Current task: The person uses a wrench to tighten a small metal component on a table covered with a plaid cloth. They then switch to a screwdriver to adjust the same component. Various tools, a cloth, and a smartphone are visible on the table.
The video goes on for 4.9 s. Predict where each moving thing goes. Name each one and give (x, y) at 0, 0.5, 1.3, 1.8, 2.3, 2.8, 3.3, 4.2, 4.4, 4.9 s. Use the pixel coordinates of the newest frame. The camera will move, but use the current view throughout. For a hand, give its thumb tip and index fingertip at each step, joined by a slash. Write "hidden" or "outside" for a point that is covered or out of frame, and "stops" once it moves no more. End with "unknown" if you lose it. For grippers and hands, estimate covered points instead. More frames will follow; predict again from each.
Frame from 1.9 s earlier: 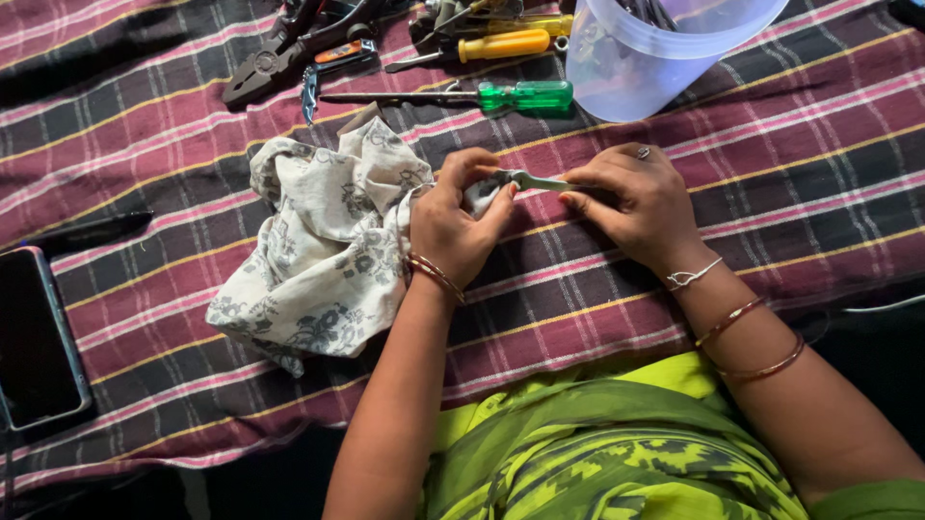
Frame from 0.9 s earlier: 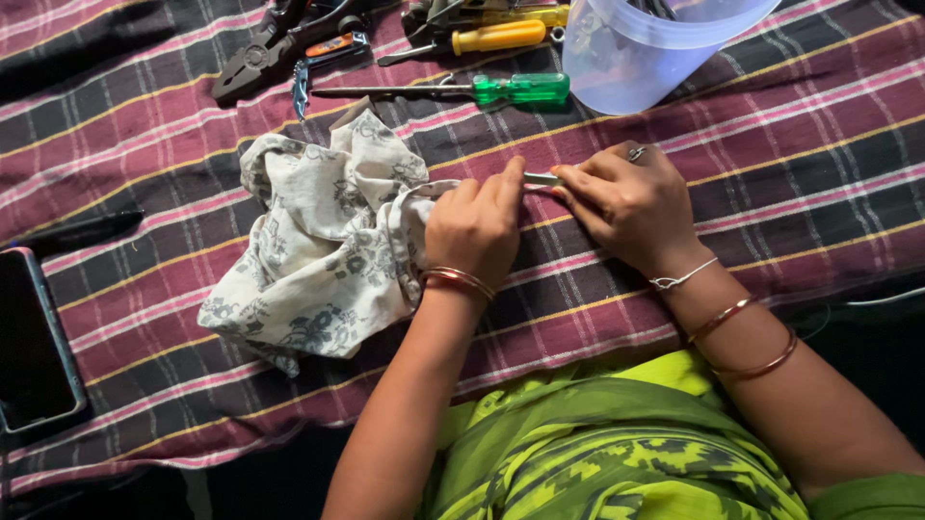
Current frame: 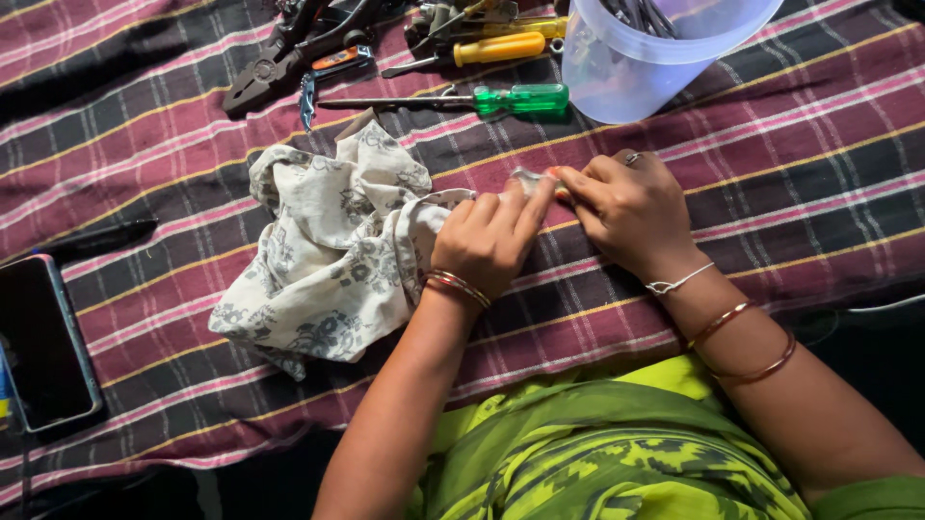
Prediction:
small silver open-ended wrench: (555, 181) (559, 176) (550, 187) (549, 186) (547, 192) (549, 211) (564, 204) (548, 180) stops
white cloth with grey floral print: (335, 248) (328, 251) (319, 255) (320, 257) (318, 257) (311, 257) (318, 257) (327, 249) stops
left hand: (531, 210)/(551, 167) (509, 179)/(510, 160) (504, 198)/(462, 111) (500, 194)/(469, 127) (501, 197)/(484, 130) (507, 216)/(508, 189) (518, 188)/(511, 170) (488, 153)/(484, 135) (488, 152)/(479, 148) (509, 182)/(482, 128)
right hand: (564, 197)/(555, 176) (556, 192)/(559, 172) (559, 204)/(554, 179) (561, 201)/(552, 178) (561, 207)/(556, 184) (553, 213)/(553, 201) (557, 222)/(544, 207) (559, 189)/(543, 167) (547, 191)/(544, 176) (552, 188)/(553, 170)

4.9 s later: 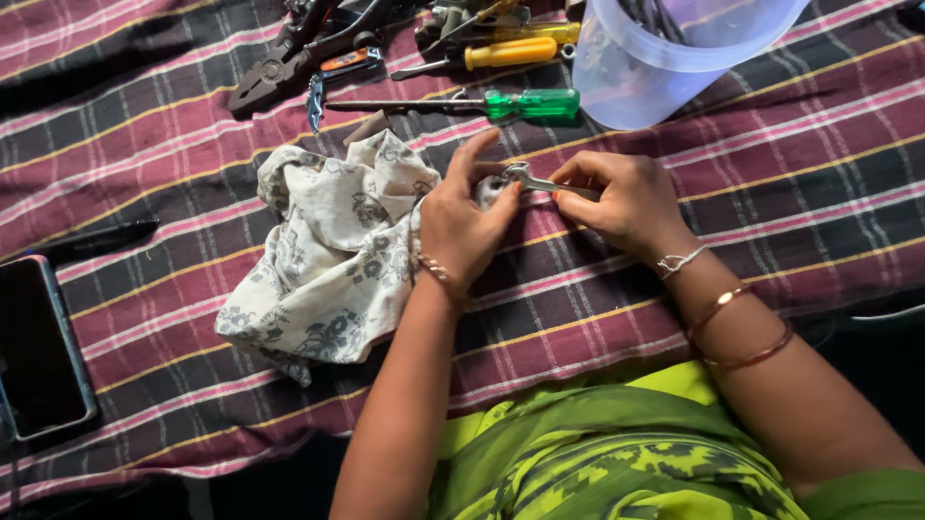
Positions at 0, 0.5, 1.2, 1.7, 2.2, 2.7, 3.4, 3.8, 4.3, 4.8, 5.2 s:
small silver open-ended wrench: (558, 188) (564, 185) (558, 186) (556, 188) (554, 191) (549, 189) (547, 178) (543, 183) (547, 180) (541, 188) (535, 196)
left hand: (516, 187)/(491, 134) (525, 193)/(517, 143) (523, 205)/(534, 160) (527, 201)/(530, 165) (525, 202)/(524, 166) (523, 200)/(515, 180) (502, 194)/(499, 174) (443, 176)/(445, 166) (490, 182)/(479, 144) (492, 190)/(483, 160) (496, 196)/(479, 150)
right hand: (557, 195)/(558, 177) (561, 193)/(562, 189) (549, 194)/(560, 179) (546, 193)/(556, 180) (542, 192)/(553, 186) (540, 190)/(546, 182) (542, 183)/(553, 175) (537, 190)/(549, 181) (540, 185)/(550, 179) (536, 194)/(546, 186) (533, 203)/(542, 194)

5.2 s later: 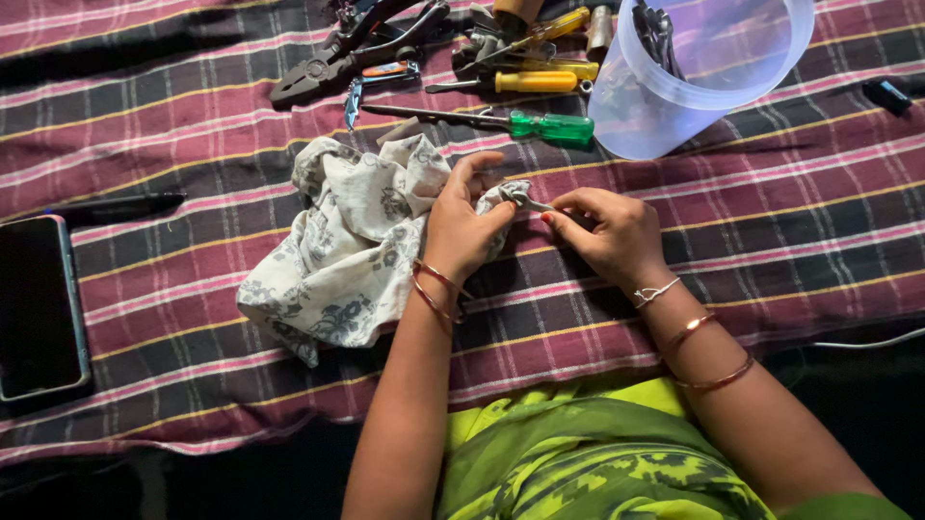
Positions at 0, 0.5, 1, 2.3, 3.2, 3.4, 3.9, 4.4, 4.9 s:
white cloth with grey floral print: (356, 243) (359, 245) (358, 245) (360, 240) (320, 241) (323, 243) (323, 235) (343, 237) (347, 239)
thin screwdriver with translucent amber handle: (545, 33) (545, 33) (545, 33) (545, 33) (538, 37) (533, 49) (534, 185) (559, 207) (568, 206)
left hand: (512, 206)/(500, 161) (508, 202)/(503, 172) (489, 180)/(482, 157) (507, 187)/(507, 162) (429, 160)/(416, 144) (428, 163)/(414, 143) (442, 161)/(423, 129) (509, 191)/(497, 174) (521, 204)/(538, 172)
right hand: (549, 216)/(556, 209) (546, 219)/(555, 211) (563, 211)/(561, 198) (615, 146)/(616, 127) (522, 84)/(505, 72) (522, 81)/(503, 78) (507, 199)/(504, 156) (553, 217)/(566, 200) (559, 207)/(564, 189)

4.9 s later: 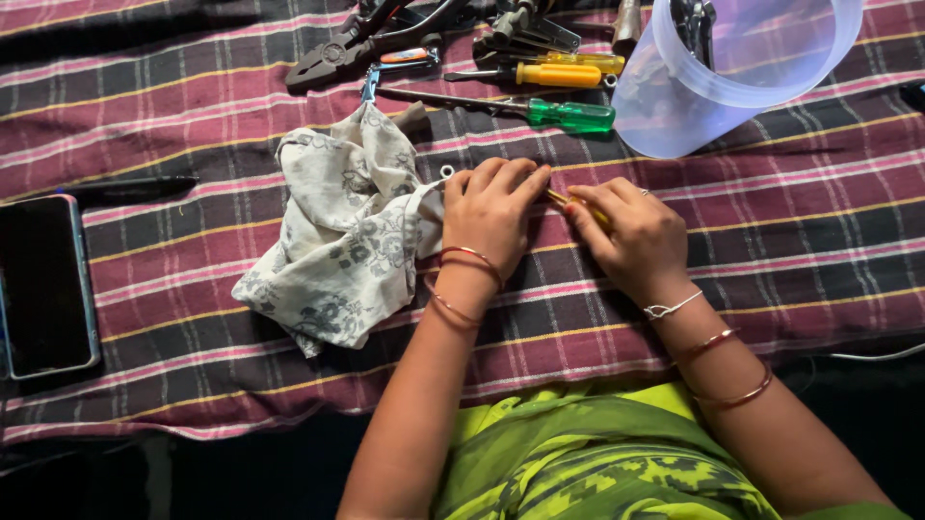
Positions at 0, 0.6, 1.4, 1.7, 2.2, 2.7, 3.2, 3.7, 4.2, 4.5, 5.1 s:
thin screwdriver with translucent amber handle: (577, 207) (579, 214) (579, 211) (578, 212) (566, 210) (566, 211) (565, 209) (560, 220) (567, 214) (561, 217) (562, 219)
left hand: (528, 202)/(547, 170) (541, 207)/(541, 196) (539, 208)/(538, 196) (535, 197)/(530, 190) (513, 170)/(519, 166) (491, 154)/(493, 148) (541, 182)/(536, 174) (523, 174)/(506, 202) (464, 147)/(462, 183) (505, 165)/(498, 177) (499, 159)/(483, 198)
right hand: (567, 208)/(573, 188) (571, 226)/(575, 200) (574, 225)/(581, 198) (568, 226)/(574, 196) (556, 225)/(558, 193) (558, 225)/(562, 193) (560, 223)/(561, 192) (555, 233)/(556, 206) (558, 227)/(563, 197) (554, 230)/(559, 204) (555, 232)/(559, 205)

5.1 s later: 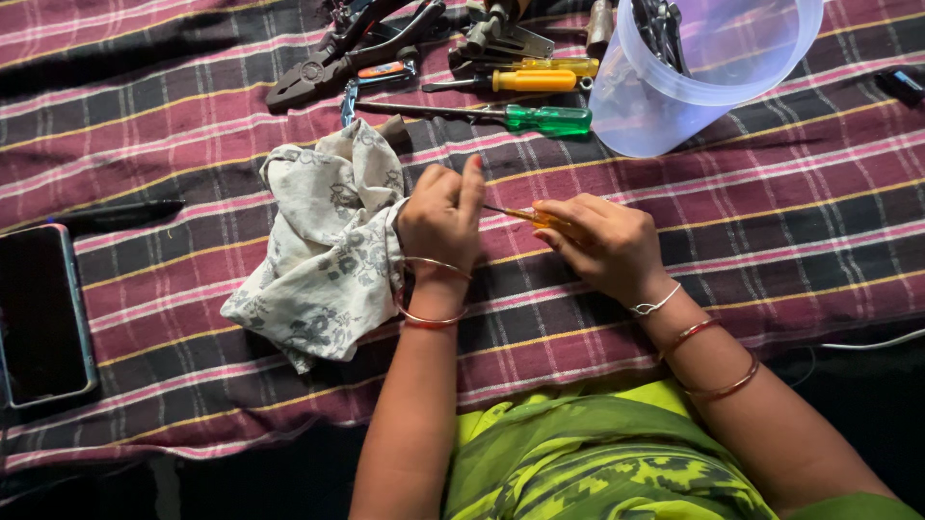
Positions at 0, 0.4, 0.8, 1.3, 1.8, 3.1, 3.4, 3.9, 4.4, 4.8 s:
left hand: (478, 163)/(466, 203) (445, 172)/(460, 162) (500, 196)/(498, 176) (509, 205)/(512, 193) (519, 207)/(521, 193) (524, 209)/(527, 197) (524, 214)/(532, 198) (523, 211)/(531, 190) stops
right hand: (538, 232)/(540, 206) (546, 217)/(550, 190) (550, 220)/(551, 199) (550, 219)/(550, 201) (550, 211)/(548, 201) (548, 218)/(557, 209) (548, 216)/(557, 207) stops

